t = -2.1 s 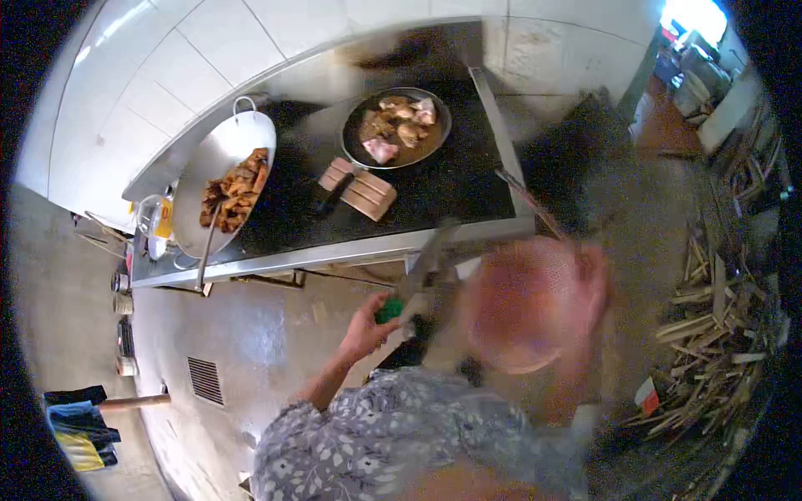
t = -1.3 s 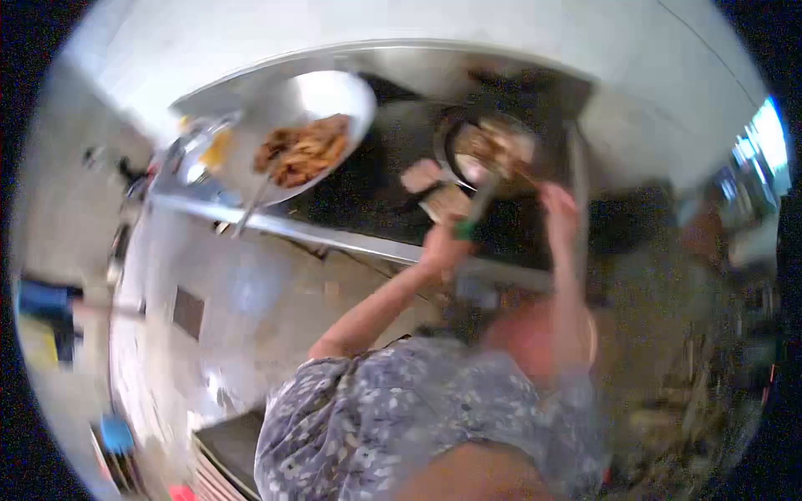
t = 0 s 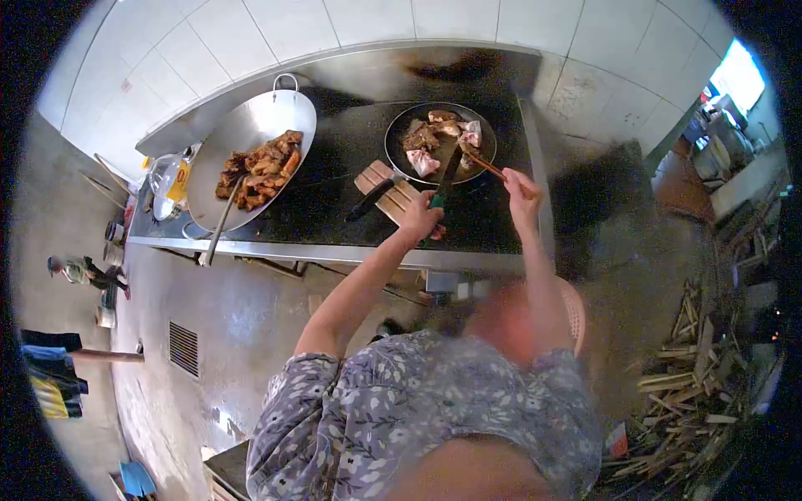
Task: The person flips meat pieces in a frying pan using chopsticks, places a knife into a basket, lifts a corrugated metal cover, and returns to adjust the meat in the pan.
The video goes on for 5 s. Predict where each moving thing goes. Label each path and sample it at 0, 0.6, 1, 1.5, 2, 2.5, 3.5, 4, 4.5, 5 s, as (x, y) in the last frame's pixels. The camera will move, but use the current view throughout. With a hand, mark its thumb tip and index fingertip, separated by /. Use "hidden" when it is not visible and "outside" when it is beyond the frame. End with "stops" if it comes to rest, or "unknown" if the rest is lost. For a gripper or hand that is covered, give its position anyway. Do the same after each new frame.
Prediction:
green-handled knife: (445, 183) (448, 175) (449, 171) (446, 164) (443, 165) (441, 170) (433, 167) (429, 166) (403, 173) (383, 186)
wooden chopsticks: (486, 164) (503, 170) (497, 166) (495, 168) (491, 175) (489, 164) (483, 163) (495, 153) (483, 142) (492, 141)
browned meat chunk: (467, 157) (477, 155) (475, 154) (469, 157) (463, 158) (459, 160) (451, 162) stops
left hand: (440, 211)/(438, 194) (440, 204)/(441, 184) (440, 199)/(439, 181) (429, 188)/(435, 171) (424, 191)/(430, 174) (423, 190)/(430, 174) (415, 189)/(418, 177) (415, 188)/(415, 172) (387, 208)/(388, 187) (372, 223)/(370, 203)
right hand: (510, 173)/(506, 169) (532, 178)/(524, 173) (516, 164)/(510, 162) (534, 161)/(527, 167) (516, 173)/(510, 170) (514, 173)/(507, 169) (507, 172)/(501, 168) (521, 161)/(517, 161) (489, 154)/(488, 150) (513, 147)/(508, 144)

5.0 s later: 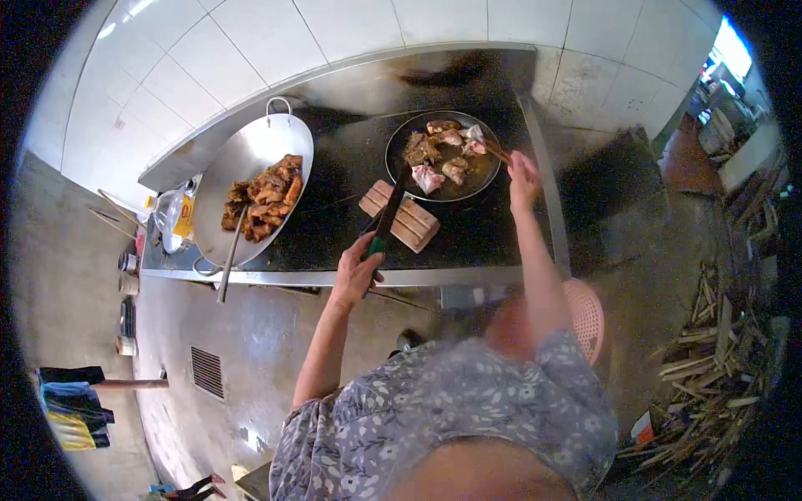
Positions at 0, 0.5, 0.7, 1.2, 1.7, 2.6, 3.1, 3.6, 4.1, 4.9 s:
green-handled knife: (388, 214) (397, 214) (389, 214) (365, 206) (338, 200) (322, 203) (368, 168) (415, 154) stops
wooden chopsticks: (497, 152) (499, 164) (494, 158) (473, 143) (457, 139) (434, 131) (451, 136) (459, 139) stops
pale pink meat piece: (474, 139) (476, 153) (474, 155) (465, 159) stops
left hand: (381, 255)/(377, 232) (388, 256)/(384, 235) (385, 255)/(380, 233) (359, 242)/(355, 220) (331, 228)/(336, 210) (319, 233)/(320, 215) (359, 197)/(363, 180) (410, 169)/(412, 154) (410, 171)/(411, 158) (405, 179)/(408, 171)
right hand: (520, 156)/(515, 153) (526, 168)/(522, 164) (512, 157)/(509, 151) (486, 135)/(482, 133) (472, 140)/(473, 135) (446, 128)/(444, 127) (470, 130)/(467, 128) (473, 139)/(473, 136) (471, 139)/(470, 135) (468, 142)/(464, 139)

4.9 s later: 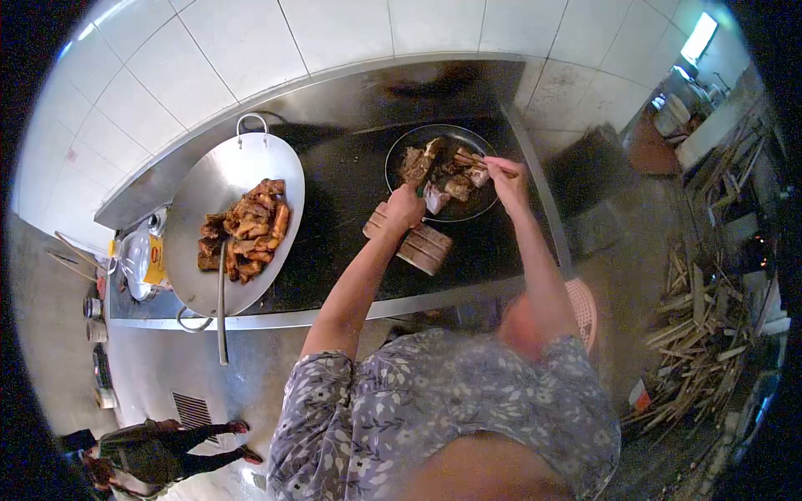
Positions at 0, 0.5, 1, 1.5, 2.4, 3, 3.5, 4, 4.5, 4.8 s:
green-handled knife: (425, 178) (425, 178) (419, 177) (422, 186) (388, 217) (396, 213) (388, 213) (374, 223) (354, 236) (360, 238)
wooden chopsticks: (476, 160) (467, 158) (467, 165) (481, 164) (470, 167) (490, 165) (463, 164) (463, 192) (472, 163) (477, 159)
left hand: (419, 200)/(419, 191) (420, 200)/(418, 190) (421, 197)/(418, 188) (418, 212)/(413, 197) (387, 259)/(386, 237) (392, 250)/(389, 229) (385, 255)/(380, 224) (375, 256)/(369, 235) (360, 269)/(353, 248) (366, 267)/(359, 248)
right hand: (491, 161)/(485, 157) (478, 159)/(474, 156) (479, 158)/(476, 158) (492, 167)/(488, 164) (475, 182)/(471, 177) (524, 171)/(520, 169) (464, 188)/(461, 177) (479, 206)/(474, 198) (482, 161)/(477, 158) (500, 156)/(494, 153)

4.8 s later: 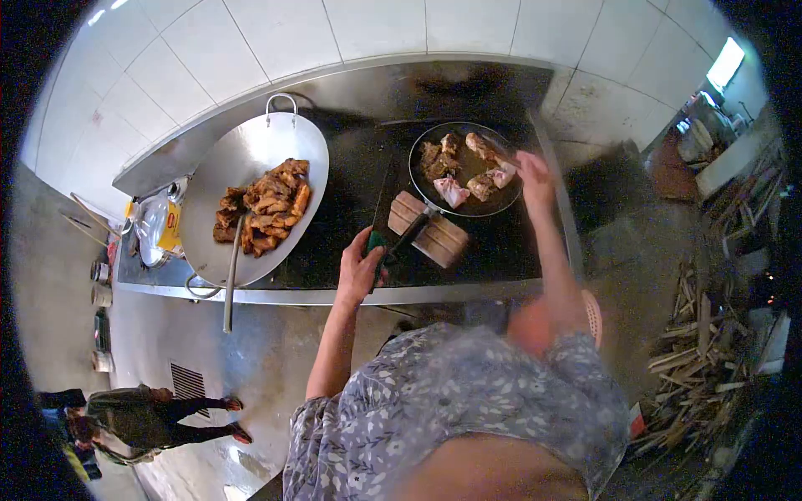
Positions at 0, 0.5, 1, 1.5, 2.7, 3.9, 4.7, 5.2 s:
wooden chopsticks: (500, 155) (488, 151) (480, 157) (478, 156) (484, 166) (490, 190) (491, 185) (515, 189)
browned meat chunk: (481, 187) (481, 187) (481, 187) (481, 187) (481, 187) (465, 174) stops
left hand: (381, 248)/(376, 229) (387, 248)/(381, 226) (383, 246)/(377, 225) (377, 249)/(373, 230) (372, 240)/(369, 219) stops
right hand: (522, 155)/(517, 152) (499, 153)/(494, 150) (502, 156)/(497, 153) (500, 150)/(496, 146) (510, 167)/(504, 164) (515, 189)/(510, 184) (513, 175)/(509, 172) (540, 178)/(537, 175)

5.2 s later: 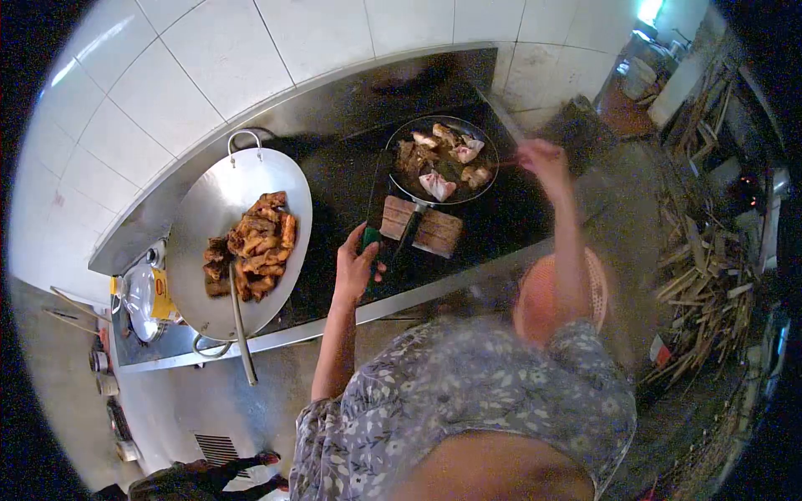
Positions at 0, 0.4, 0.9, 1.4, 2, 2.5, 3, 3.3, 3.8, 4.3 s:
green-handled knife: (373, 212) (376, 214) (380, 210) (389, 207) (385, 208) (382, 210) (377, 218) (373, 222) (385, 234) (427, 261)
wooden chopsticks: (501, 164) (488, 150) (481, 151) (505, 173) (498, 160) (481, 179) (480, 184) (480, 187) (509, 199) (539, 209)
pale pink meat piece: (467, 149) (464, 148) (450, 154) stops
left hand: (377, 245)/(369, 225) (378, 247)/(371, 226) (382, 245)/(377, 226) (392, 239)/(384, 219) (387, 239)/(379, 220) (385, 240)/(378, 219) (379, 249)/(374, 228) (376, 254)/(369, 232) (388, 268)/(380, 247) (438, 297)/(418, 274)
right hand: (523, 148)/(518, 146) (501, 149)/(498, 146) (500, 146)/(495, 143) (524, 164)/(519, 161) (513, 161)/(510, 156) (512, 170)/(504, 166) (502, 183)/(496, 179) (506, 184)/(500, 179) (553, 209)/(547, 205) (624, 314)/(616, 307)

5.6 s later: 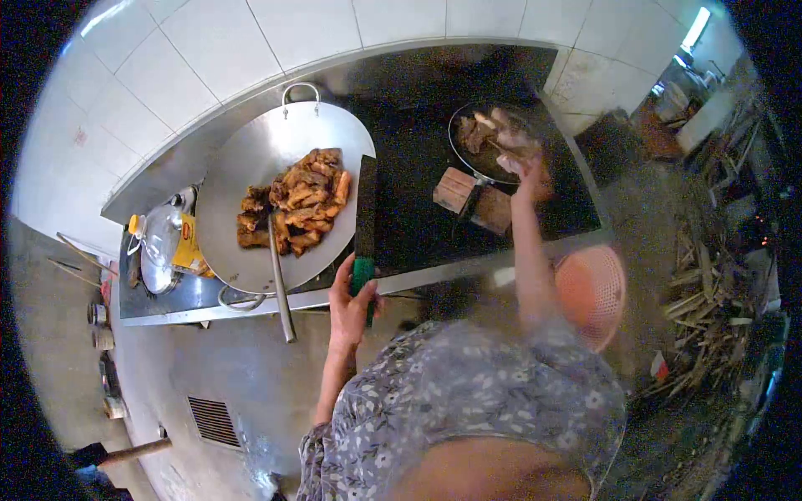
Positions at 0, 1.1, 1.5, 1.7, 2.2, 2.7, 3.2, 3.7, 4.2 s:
green-handled knife: (365, 238) (410, 214) (413, 212) (413, 213) (405, 213) (404, 218) (419, 215) (405, 219) (412, 214)
wooden chopsticks: (506, 152) (507, 144) (518, 149) (517, 155) (516, 140) (510, 143) (518, 156) (516, 151) (530, 163)
dark browned meat piece: (471, 134) (471, 134) (471, 134) (471, 134) (477, 132) (485, 144) stops
left hand: (373, 282)/(359, 254) (419, 256)/(400, 228) (422, 254)/(404, 226) (423, 254)/(405, 226) (418, 255)/(400, 229) (416, 258)/(398, 233) (427, 254)/(410, 226) (416, 258)/(398, 232) (422, 253)/(405, 226)
right hand: (537, 159)/(533, 160) (529, 150)/(520, 148) (545, 157)/(536, 154) (548, 161)/(540, 161) (533, 136)/(526, 138) (534, 143)/(526, 140) (536, 155)/(530, 154) (547, 157)/(542, 154) (568, 180)/(562, 178)

